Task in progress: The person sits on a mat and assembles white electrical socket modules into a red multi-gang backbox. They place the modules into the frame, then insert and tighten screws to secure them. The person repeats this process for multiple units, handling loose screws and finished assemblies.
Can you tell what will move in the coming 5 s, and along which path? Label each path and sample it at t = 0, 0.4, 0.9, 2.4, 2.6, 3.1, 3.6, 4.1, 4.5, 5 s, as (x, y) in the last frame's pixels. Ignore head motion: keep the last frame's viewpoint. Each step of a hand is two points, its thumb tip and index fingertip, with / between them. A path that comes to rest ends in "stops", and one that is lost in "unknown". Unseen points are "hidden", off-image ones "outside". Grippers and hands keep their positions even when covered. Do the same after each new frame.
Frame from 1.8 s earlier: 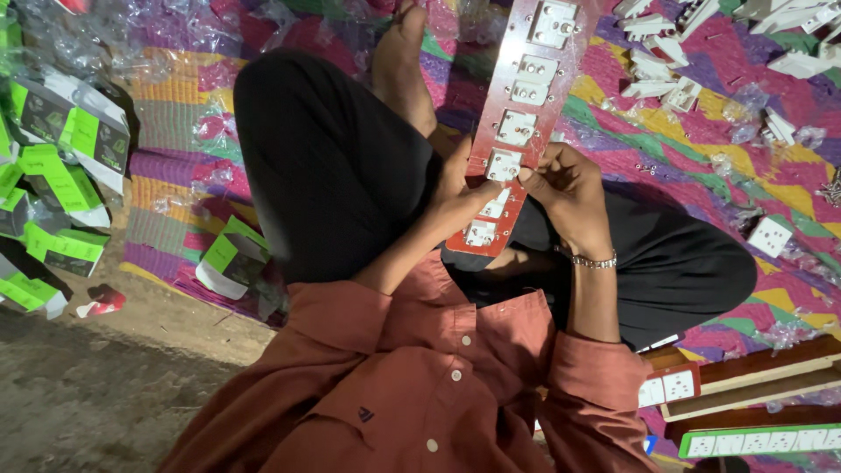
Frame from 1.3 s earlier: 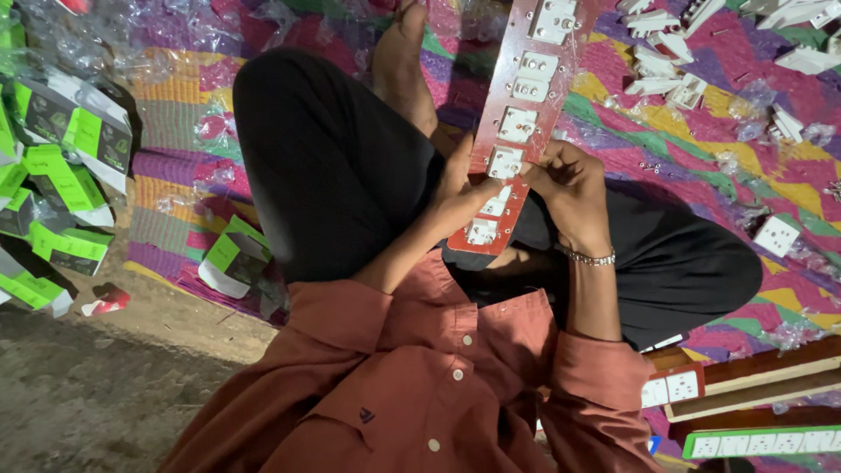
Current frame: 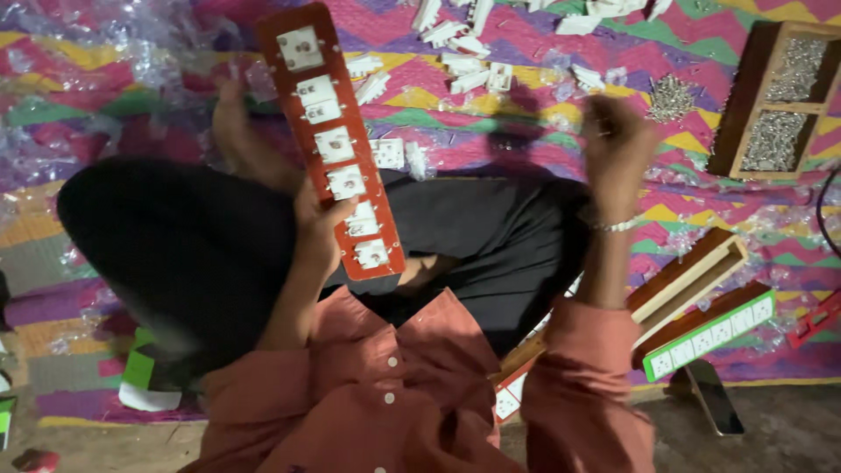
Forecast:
red panel with white socket modules: (332, 142) (342, 140) (345, 141) (348, 140) (348, 141) (360, 138) (363, 136) (370, 130) (371, 133) (363, 130)
left hand: (355, 200)/(342, 163) (363, 194)/(348, 158) (365, 194)/(351, 157) (366, 193)/(352, 161) (367, 194)/(352, 160) (371, 190)/(360, 157) stops
right hand: (588, 113)/(592, 102) (682, 100)/(687, 90) (677, 94)/(682, 83) (670, 94)/(675, 84) (678, 90)/(680, 82) (688, 73)/(692, 76) (415, 160)/(411, 162) (398, 170)/(390, 171) (395, 180)/(385, 171) (400, 168)/(392, 169)

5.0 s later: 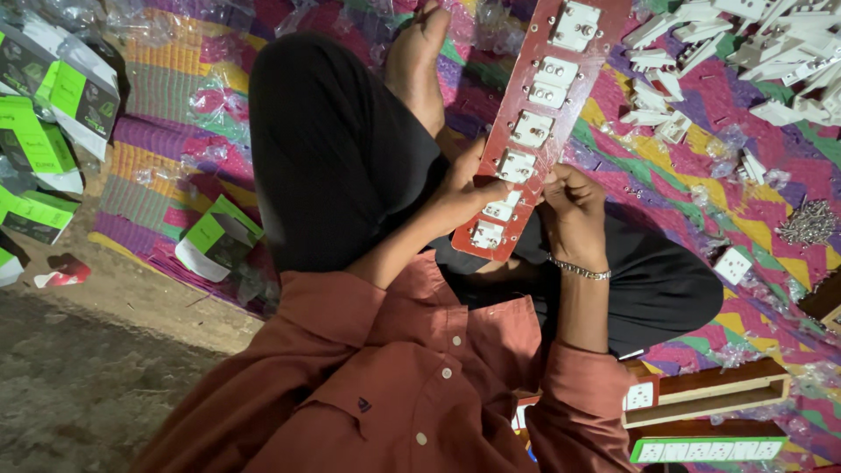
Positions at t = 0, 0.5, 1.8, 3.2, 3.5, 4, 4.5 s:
small metal screw: hidden (537, 182) (527, 185) (529, 167) stops
left hand: (510, 188)/(511, 141) (508, 183)/(505, 135) (508, 190)/(496, 132) (506, 180)/(507, 140) (505, 182)/(505, 136) (505, 181)/(509, 142) (508, 181)/(509, 143)
right hand: (549, 177)/(541, 175) (546, 180)/(549, 175) (533, 185)/(537, 175) (537, 173)/(540, 169) (533, 169)/(535, 165) (532, 169)/(536, 167) (529, 175)/(535, 163)

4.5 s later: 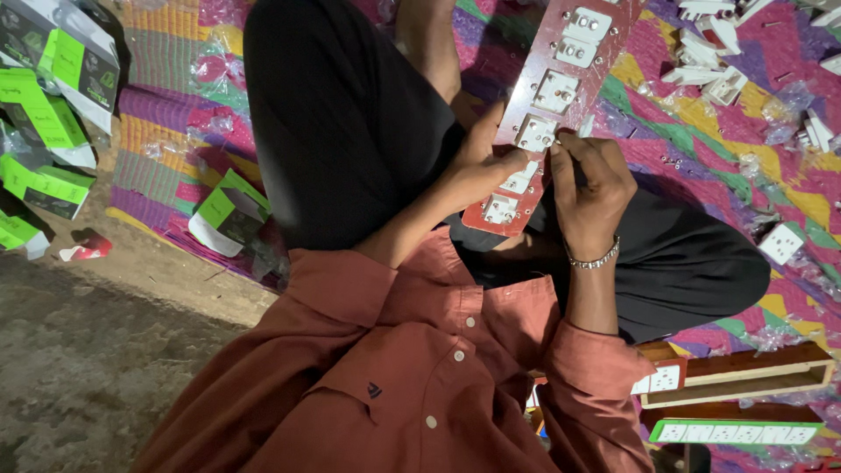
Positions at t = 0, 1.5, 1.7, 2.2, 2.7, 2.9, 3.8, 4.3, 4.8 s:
left hand: (532, 154)/(536, 112) (525, 158)/(531, 108) (524, 159)/(529, 114) (525, 160)/(517, 106) (526, 160)/(511, 104) (526, 159)/(510, 102) (525, 156)/(539, 110) (532, 156)/(543, 112) (546, 144)/(557, 95)
right hand: (557, 148)/(565, 134) (556, 155)/(565, 146) (555, 155)/(565, 146) (558, 155)/(567, 151) (557, 155)/(564, 148) (556, 156)/(567, 150) (564, 177)/(566, 148) (565, 176)/(565, 147) (551, 173)/(555, 116)

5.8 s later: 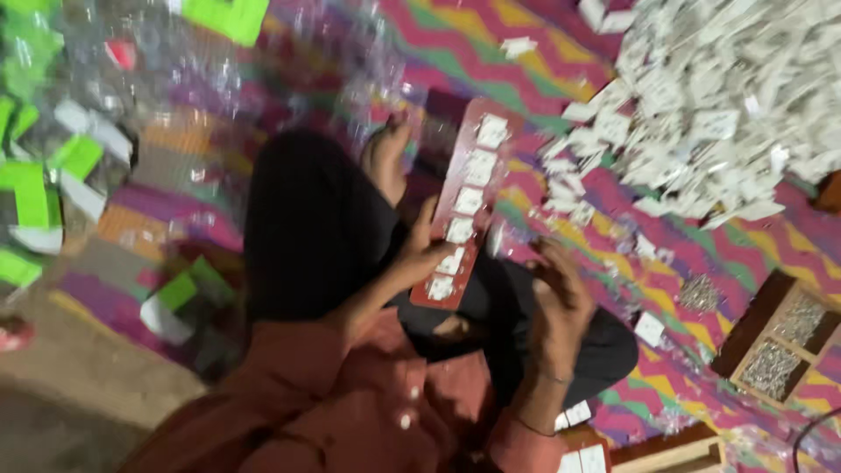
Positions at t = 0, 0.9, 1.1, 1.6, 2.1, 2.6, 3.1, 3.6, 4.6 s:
red panel with white socket modules: (467, 202) (478, 223) (478, 241) (508, 267) (510, 271) (507, 263) (502, 261) (499, 256) (483, 273)
left hand: (459, 241)/(451, 191) (464, 257)/(471, 208) (469, 258)/(480, 216) (485, 287)/(515, 245) (490, 285)/(523, 246) (493, 279)/(517, 243) (496, 267)/(527, 236) (496, 269)/(520, 242) (476, 280)/(508, 257)
right hand: (536, 285)/(545, 251) (489, 221)/(493, 218) (485, 233)/(491, 229) (514, 266)/(518, 266) (522, 270)/(532, 272) (524, 259)/(530, 262) (521, 259)/(527, 258) (522, 255)/(529, 256) (506, 269)/(514, 254)

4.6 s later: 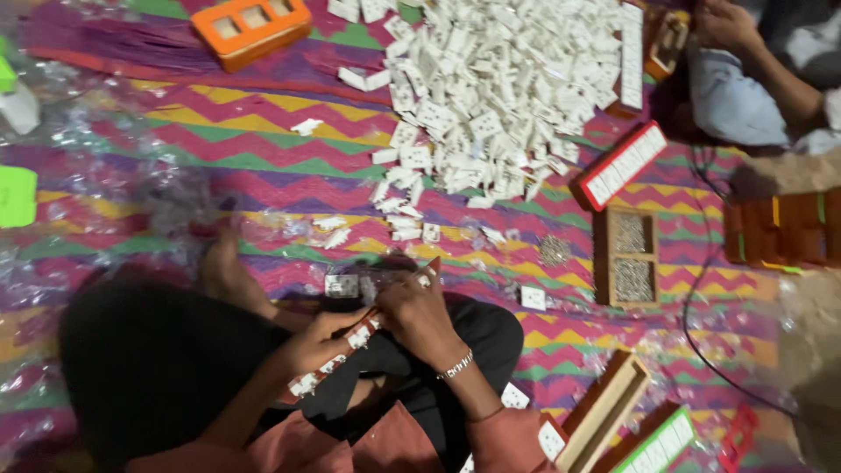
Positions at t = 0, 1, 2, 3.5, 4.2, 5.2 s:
red panel with white socket modules: (364, 331) (362, 345) (370, 352) (393, 337) (390, 341) (385, 344)
left hand: (362, 341)/(382, 304) (382, 319)/(381, 315) (313, 277)/(296, 258) (391, 371)/(396, 332) (389, 387)/(396, 348) (385, 386)/(393, 353)
right hand: (383, 317)/(382, 300) (387, 329)/(387, 320) (398, 352)/(394, 344) (548, 240)/(552, 238) (493, 298)/(493, 292) (399, 368)/(397, 356)

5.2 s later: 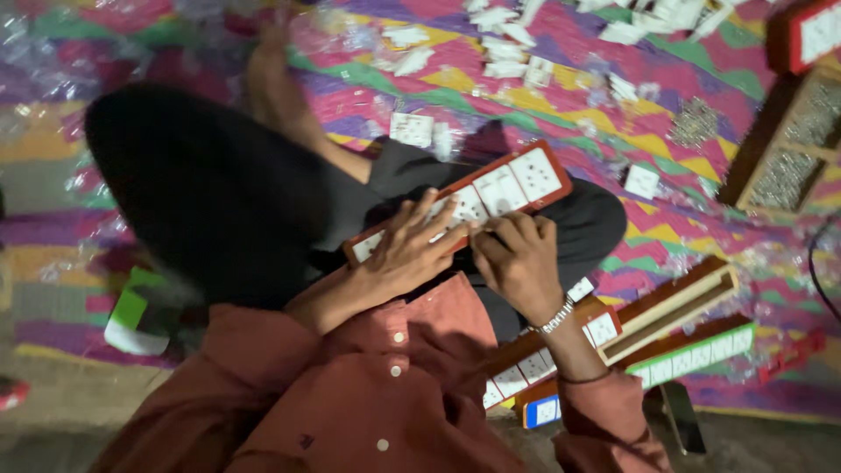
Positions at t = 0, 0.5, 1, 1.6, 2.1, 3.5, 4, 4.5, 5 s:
red panel with white socket modules: (460, 210) (462, 210) (447, 198) (431, 180) (434, 176) (438, 176) (442, 177) stops
left hand: (450, 253)/(467, 221) (447, 255)/(458, 229) (431, 222)/(447, 179) (407, 198)/(426, 174) (402, 203)/(420, 180) (421, 203)/(446, 167) stops
right hand: (474, 243)/(475, 230) (472, 247)/(475, 234) (688, 150)/(697, 144) (671, 140)/(693, 147) (627, 138)/(630, 133) (447, 166)/(452, 165) (464, 157)/(464, 159) (454, 156)/(462, 163) (454, 156)/(462, 160)

